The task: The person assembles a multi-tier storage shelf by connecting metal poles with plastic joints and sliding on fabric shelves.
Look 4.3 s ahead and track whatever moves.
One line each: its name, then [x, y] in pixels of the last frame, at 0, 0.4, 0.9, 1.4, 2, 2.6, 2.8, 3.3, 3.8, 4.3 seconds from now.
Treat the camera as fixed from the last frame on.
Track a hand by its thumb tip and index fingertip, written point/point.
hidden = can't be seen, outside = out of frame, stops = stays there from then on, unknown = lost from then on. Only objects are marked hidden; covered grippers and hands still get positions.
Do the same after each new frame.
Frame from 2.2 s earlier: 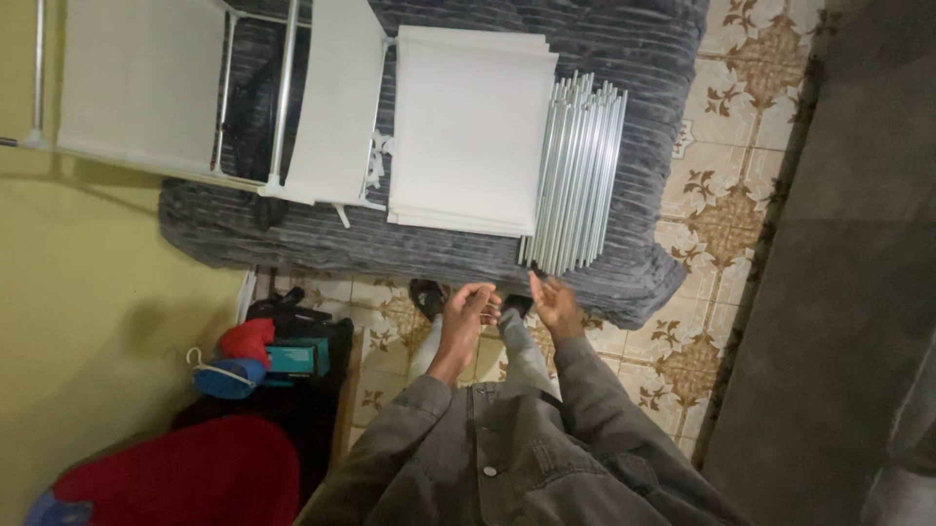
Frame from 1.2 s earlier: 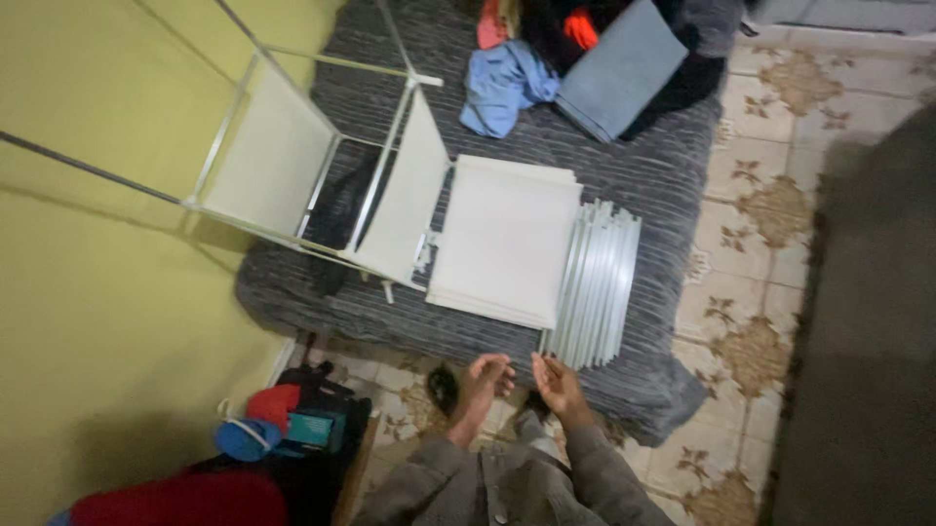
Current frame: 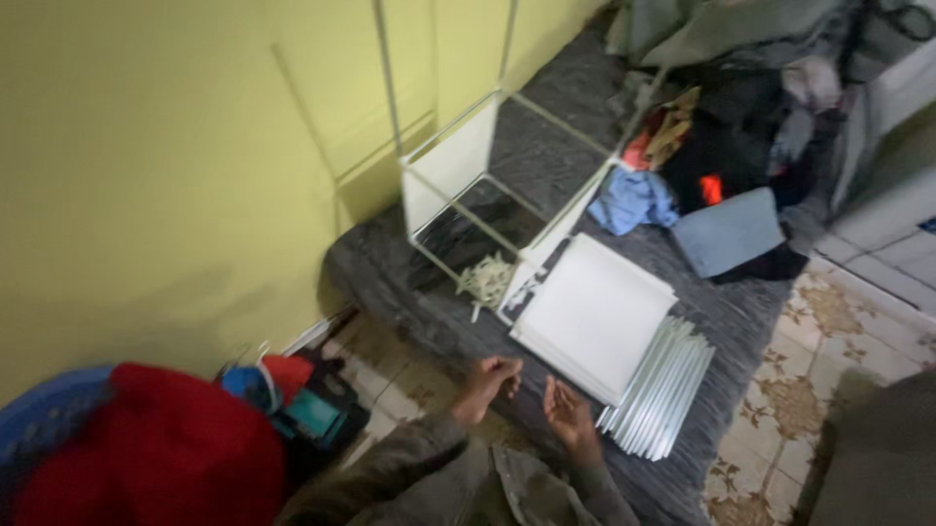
silver metal pole: [388, 73] [388, 73] [388, 73] [388, 73] [388, 73] [388, 73] [388, 73] [388, 73] [411, 200] [421, 199]
left hand: [517, 362]/[520, 370] [396, 367]/[394, 384] [349, 367]/[354, 372] [356, 330]/[363, 331] [395, 304]/[398, 310] [328, 268]/[334, 275] [316, 251]/[329, 258] [320, 203]/[330, 185] [342, 204]/[356, 208] [343, 208]/[355, 211]
right hand: [571, 392]/[562, 387] [510, 400]/[501, 394] [473, 378]/[467, 376] [461, 313]/[456, 314] [457, 300]/[454, 300] [380, 275]/[373, 275] [356, 265]/[349, 264] [310, 206]/[344, 203] [314, 179]/[323, 185] [328, 157]/[328, 186]

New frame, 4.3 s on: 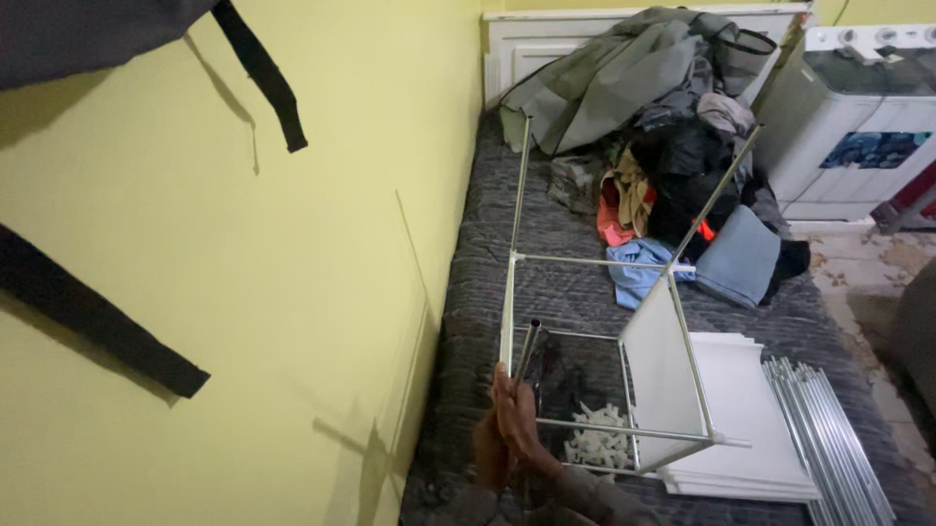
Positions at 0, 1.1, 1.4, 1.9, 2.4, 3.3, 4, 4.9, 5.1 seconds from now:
silver metal pole: [525, 359] [600, 369] [582, 373] [556, 383] [556, 381] [576, 388] [593, 393] [607, 395] [626, 404]
left hand: [511, 415]/[516, 409] [551, 421]/[551, 425] [533, 419]/[531, 419] [532, 424]/[534, 413] [514, 411]/[530, 406] [528, 417]/[542, 405] [559, 428]/[556, 411] [565, 439]/[558, 423] [568, 456]/[565, 438]
right hand: [499, 370]/[509, 400] [556, 391]/[561, 416] [548, 383]/[543, 413] [524, 391]/[532, 420] [522, 395]/[524, 416] [523, 398]/[528, 424] [546, 406]/[543, 424] [560, 404]/[560, 430] [578, 432]/[570, 442]

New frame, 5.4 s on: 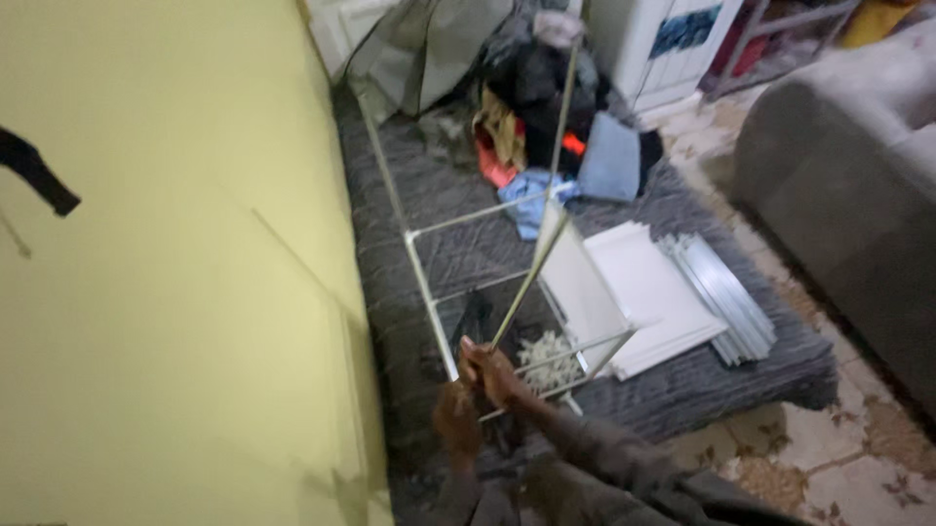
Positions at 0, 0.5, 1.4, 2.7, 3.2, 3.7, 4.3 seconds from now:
silver metal pole: [524, 289] [552, 297] [565, 307] [623, 319] [662, 390] [714, 365] [776, 355]
left hand: [469, 391]/[472, 383] [462, 384]/[460, 377] [470, 383]/[455, 360] [516, 399]/[493, 364] [613, 440]/[597, 399] [665, 440]/[656, 439] [854, 410]/[848, 421]
right hand: [462, 346]/[472, 381] [503, 338]/[507, 359] [532, 367]/[538, 384] [590, 392]/[597, 414] [653, 457]/[661, 487] [748, 434]/[710, 460] [881, 437]/[865, 446]

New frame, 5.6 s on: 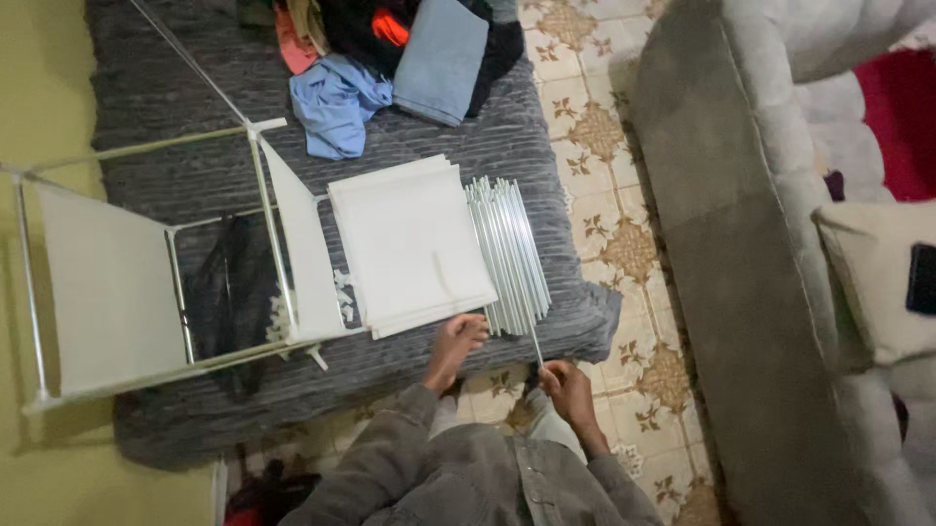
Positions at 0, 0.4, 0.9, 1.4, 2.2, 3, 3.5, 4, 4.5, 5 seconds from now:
silver metal pole: [524, 304] [545, 257] [541, 234] [536, 223] [539, 217] [511, 250] stops
left hand: [478, 320]/[484, 315] [503, 283]/[503, 282] [548, 271]/[551, 275] [544, 267]/[546, 272] [549, 272]/[552, 279] [554, 279]/[556, 279] [539, 349]/[545, 347] [520, 402]/[525, 395] outside outside
right hand: [544, 366]/[543, 366] [569, 317]/[567, 320] [565, 270]/[565, 274] [561, 263]/[561, 264] [563, 261]/[565, 262] [555, 288]/[552, 286] [542, 313]/[537, 302] [535, 372]/[528, 363] [472, 489]/[468, 477] outside

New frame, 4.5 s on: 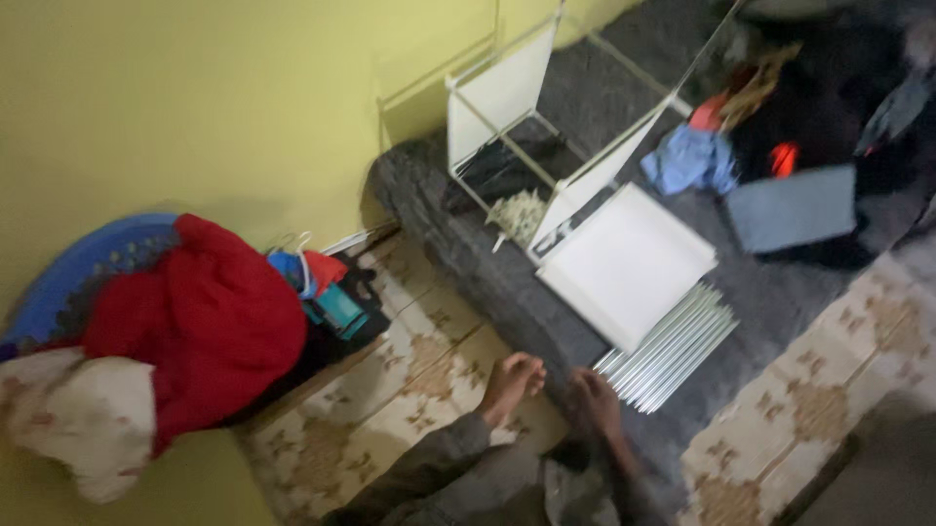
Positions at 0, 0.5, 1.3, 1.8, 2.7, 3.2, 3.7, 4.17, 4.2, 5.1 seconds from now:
shelf frame with white fabric panels: [544, 124] [544, 124] [544, 124] [544, 124] [541, 190] [583, 185] [567, 170] [573, 151] [572, 154] [606, 169]
left hand: [536, 360]/[541, 368] [425, 316]/[435, 320] [384, 191]/[395, 198] [379, 105]/[390, 115] [419, 82]/[427, 86] [451, 92]/[462, 90] [473, 124]/[474, 118] [498, 151]/[495, 147] [501, 153]/[498, 149] [492, 75]/[482, 54]
right hand: [578, 380]/[576, 376] [465, 313]/[464, 314] [437, 183]/[435, 187] [442, 118]/[444, 125] [452, 140]/[444, 148] [504, 157]/[495, 164] [536, 146]/[540, 156] [516, 127]/[566, 139] [519, 130]/[567, 141] [539, 158]/[573, 165]

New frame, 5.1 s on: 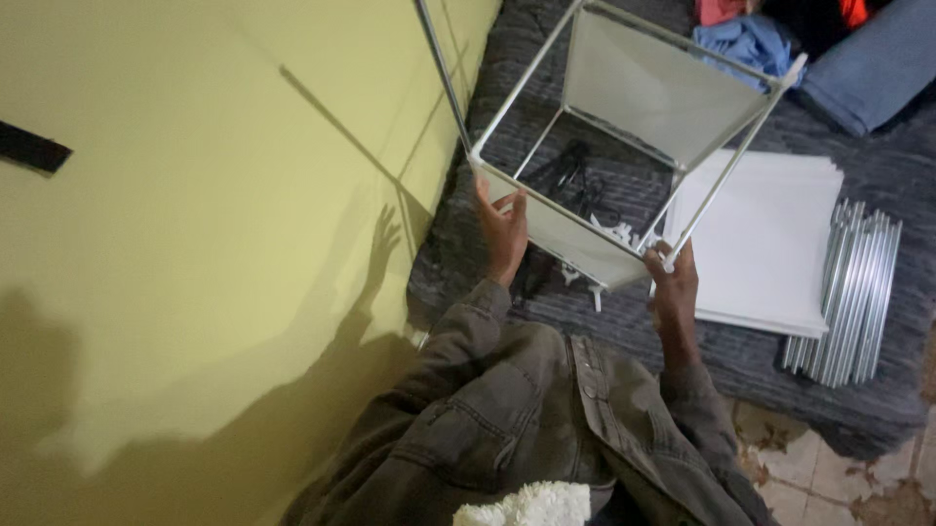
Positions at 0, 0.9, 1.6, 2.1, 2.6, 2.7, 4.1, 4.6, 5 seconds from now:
shelf frame with white fabric panels: [629, 146] [629, 141] [579, 148] [576, 154] [586, 157] [586, 152] [628, 178] stops
left hand: [521, 198]/[487, 178] [485, 180]/[487, 169] [521, 233]/[522, 226] [640, 263]/[636, 269] [668, 260]/[676, 252] [671, 259]/[675, 250] [693, 300]/[697, 282] [700, 306]/[690, 302] [701, 299]/[689, 299]
right hand: [649, 258]/[683, 231] [694, 260]/[709, 240] [711, 203]/[758, 210] [658, 209]/[683, 187] [698, 263]/[742, 250] [710, 261]/[752, 252] [715, 261]/[696, 280] [748, 260]/[714, 292] [736, 255]/[715, 292]

